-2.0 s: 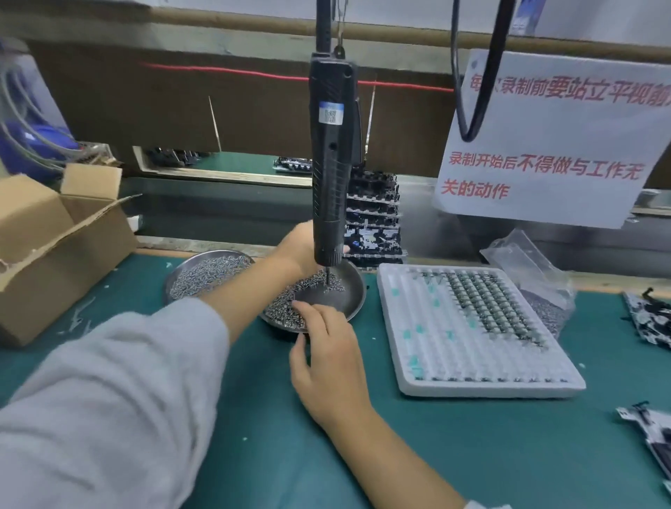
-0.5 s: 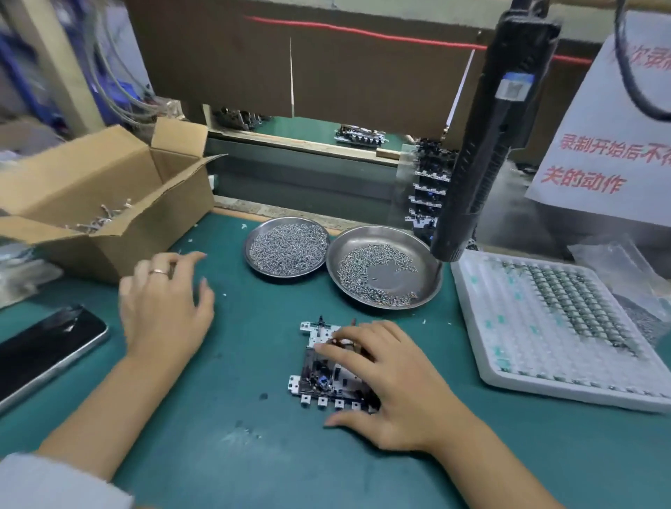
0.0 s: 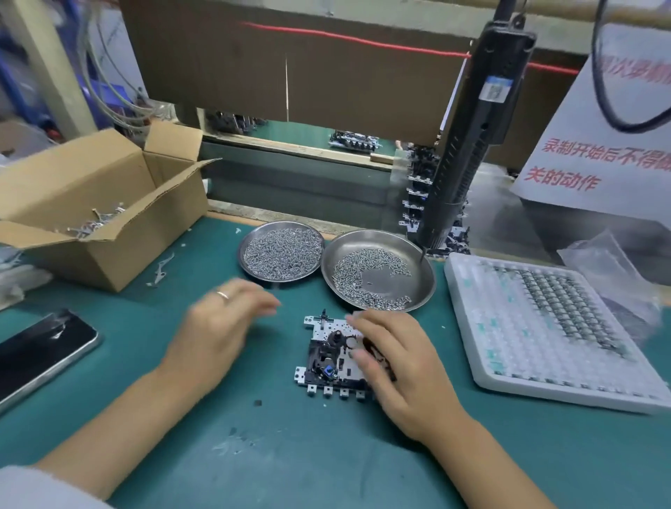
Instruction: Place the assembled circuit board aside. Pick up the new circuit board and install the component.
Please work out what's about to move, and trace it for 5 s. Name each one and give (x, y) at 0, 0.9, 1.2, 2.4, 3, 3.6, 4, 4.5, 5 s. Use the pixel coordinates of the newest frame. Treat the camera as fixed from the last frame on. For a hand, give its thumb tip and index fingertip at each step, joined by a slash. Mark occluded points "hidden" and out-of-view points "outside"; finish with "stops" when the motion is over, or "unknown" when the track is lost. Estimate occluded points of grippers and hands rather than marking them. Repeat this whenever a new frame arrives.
small silver metal lever: hidden (357, 345) (357, 347) (365, 357) (375, 355) stops
left hand: (250, 304)/(269, 304) (356, 349)/(357, 331) (347, 356)/(358, 333) (351, 371)/(364, 332) (351, 371)/(364, 320) (286, 267)/(278, 248) (279, 257)/(281, 257) (287, 259)/(286, 263) (338, 281)/(341, 268)
right hand: (354, 345)/(348, 313) (363, 356)/(357, 343) (366, 358)/(359, 343) (362, 380)/(361, 373) (385, 343)/(377, 354) (387, 340)/(378, 350) (387, 338)/(380, 349) (380, 292)/(372, 279) (381, 285)/(374, 281)

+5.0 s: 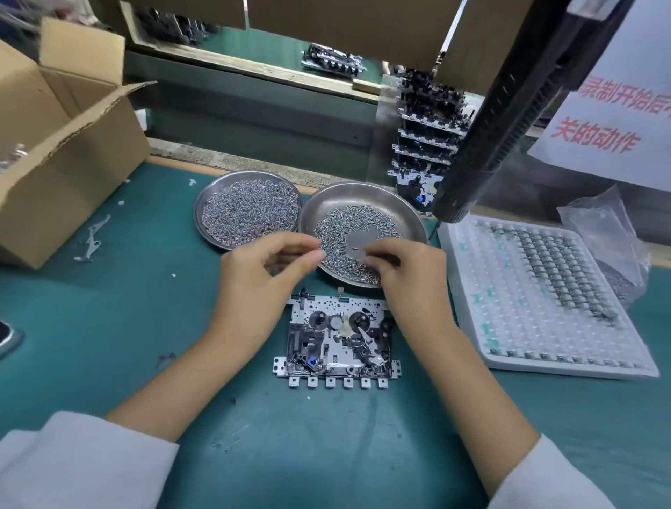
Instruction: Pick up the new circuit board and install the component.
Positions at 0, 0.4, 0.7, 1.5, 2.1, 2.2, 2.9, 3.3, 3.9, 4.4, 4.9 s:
small green and silver component: hidden hidden hidden hidden hidden hidden (559, 294) (541, 307) (371, 294) (368, 293) (365, 304)
left hand: (321, 255)/(324, 241) (352, 281)/(348, 261) (357, 286)/(351, 261) (359, 291)/(356, 267) (351, 287)/(358, 270) (344, 280)/(345, 262) (347, 283)/(343, 265) (351, 287)/(347, 266) (365, 299)/(372, 276) (363, 303)/(368, 285) (367, 308)/(370, 280)
right hand: (369, 254)/(362, 249) (367, 277)/(366, 256) (370, 280)/(366, 260) (366, 287)/(366, 265) (407, 287)/(406, 270) (457, 279)/(456, 267) (590, 313)/(549, 285) (545, 309)/(537, 309) (373, 304)/(377, 279) (372, 301)/(371, 284) (370, 312)/(366, 290)

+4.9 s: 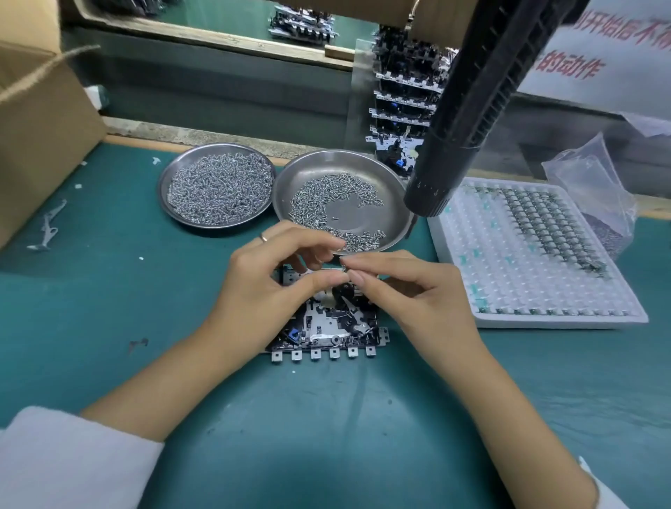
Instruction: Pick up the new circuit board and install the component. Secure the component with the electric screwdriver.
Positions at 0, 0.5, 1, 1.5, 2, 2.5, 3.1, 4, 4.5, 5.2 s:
black electric screwdriver: (491, 68) (491, 68) (491, 68) (491, 68) (491, 68) (493, 18) (444, 137) (455, 144) (469, 135) (496, 0)
small green and silver component: (345, 270) (319, 327) (319, 333) (319, 332) (327, 335) (327, 334) hidden hidden hidden hidden
left hand: (347, 273)/(348, 243) (302, 292)/(315, 281) (318, 346)/(322, 300) (321, 342)/(330, 302) (325, 347)/(333, 323) (327, 345)/(335, 322) (324, 346)/(323, 330) (324, 346)/(323, 332) (324, 346)/(331, 323) (282, 273)/(304, 257)
right hand: (351, 278)/(344, 255) (326, 339)/(319, 328) (327, 341)/(315, 336) (329, 346)/(317, 331) (431, 164)/(503, 122) (404, 60)/(446, 42) (353, 192)/(382, 192) (355, 202)/(379, 191) (374, 189)/(395, 192) (288, 352)/(292, 306)

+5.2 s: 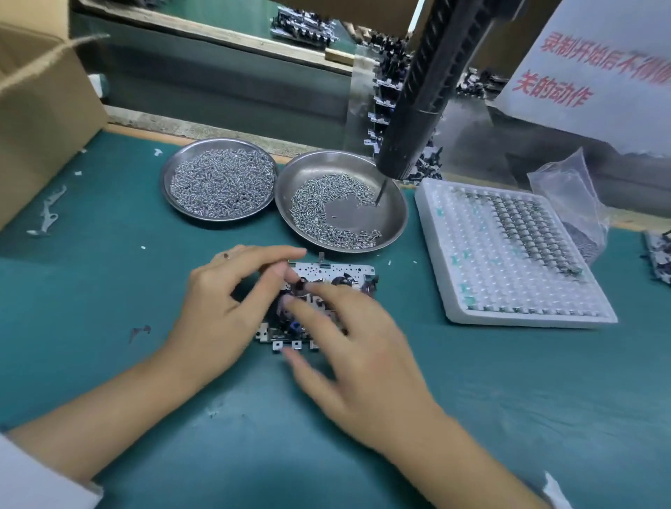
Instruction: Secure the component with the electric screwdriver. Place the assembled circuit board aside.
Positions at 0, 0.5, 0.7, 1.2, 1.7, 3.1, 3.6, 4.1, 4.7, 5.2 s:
black and silver mechanism board: (318, 306) (366, 366) (464, 400) outside outside outside outside outside hidden hidden
black and silver mechanism board: (407, 163) (407, 163) (407, 163) (407, 163) (407, 163) hidden hidden (384, 118) (289, 289) (295, 313)
left hand: (289, 264)/(311, 250) (293, 270)/(310, 253) (296, 279)/(312, 264) (303, 290)/(314, 274) (294, 266)/(306, 246) unknown
right hand: (290, 340)/(294, 298) (315, 419)/(319, 404) (406, 435)/(401, 423) (632, 408)/(627, 359) (378, 286)/(363, 268) (348, 248)/(345, 263) (344, 247)/(342, 262) (351, 242)/(336, 232) (367, 240)/(353, 218) (269, 350)/(275, 284)

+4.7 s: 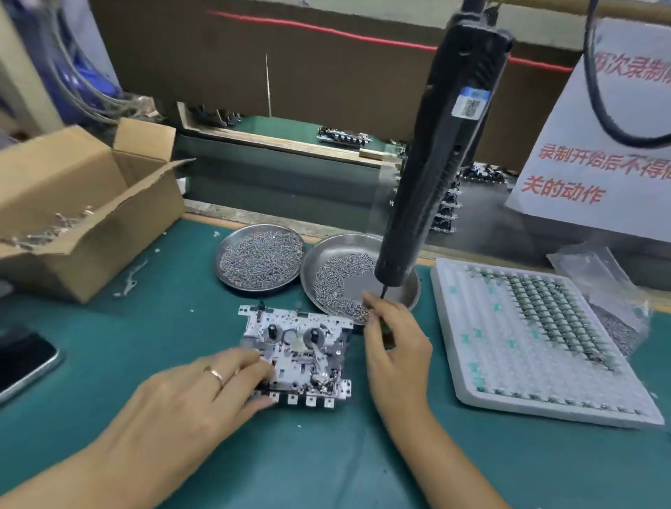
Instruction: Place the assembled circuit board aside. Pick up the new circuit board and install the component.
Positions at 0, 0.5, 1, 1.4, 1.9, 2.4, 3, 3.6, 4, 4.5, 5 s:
black and silver mechanism board: (297, 357) (301, 379) (305, 373) stops
small silver metal lever: (130, 282) (130, 282) (164, 289) (301, 345) (317, 357) (313, 364) (315, 371) (319, 369) (320, 367) (333, 365) (333, 365)
left hand: (271, 388)/(265, 367) (234, 285)/(224, 284) (157, 290)/(156, 276) (304, 350)/(301, 333) (313, 358)/(324, 339) (322, 382)/(315, 366) (314, 389)/(319, 369) (258, 287)/(260, 269) (260, 269)/(255, 263) (264, 266)/(265, 261) (317, 295)/(310, 283)
right hand: (373, 316)/(362, 295) (275, 414)/(289, 351) (274, 416)/(287, 355) (316, 341)/(313, 317) (328, 357)/(319, 342) (325, 370)/(320, 358) (323, 375)/(316, 371) (323, 374)/(316, 375) (321, 373)/(313, 370) (364, 308)/(358, 293) (320, 293)/(312, 288)

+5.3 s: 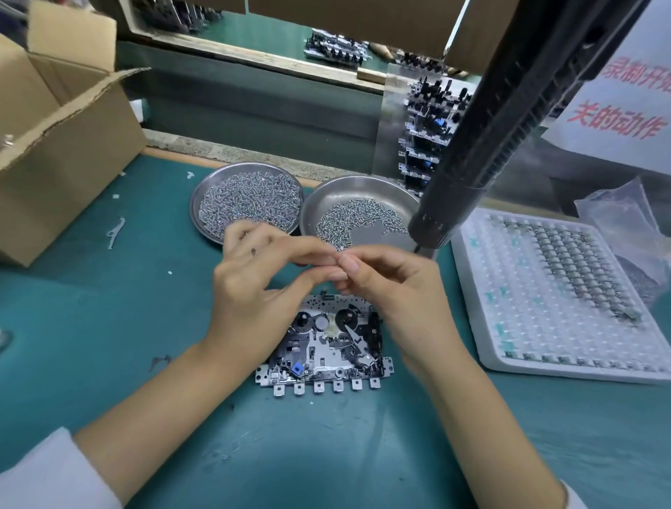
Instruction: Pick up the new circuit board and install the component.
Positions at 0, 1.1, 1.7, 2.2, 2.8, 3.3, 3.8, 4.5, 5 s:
left hand: (341, 260)/(331, 241) (329, 247)/(330, 247) (329, 249)/(329, 249) (324, 261)/(326, 265) (251, 220)/(251, 222) (347, 264)/(349, 237) (296, 220)/(298, 209) (332, 259)/(330, 248) (342, 265)/(335, 238)
right hand: (339, 265)/(331, 255) (340, 250)/(331, 264) (340, 254)/(331, 277) (345, 258)/(333, 281) (352, 245)/(345, 270) (347, 249)/(340, 272) (361, 262)/(357, 244) (360, 259)/(351, 248) (358, 247)/(362, 228)

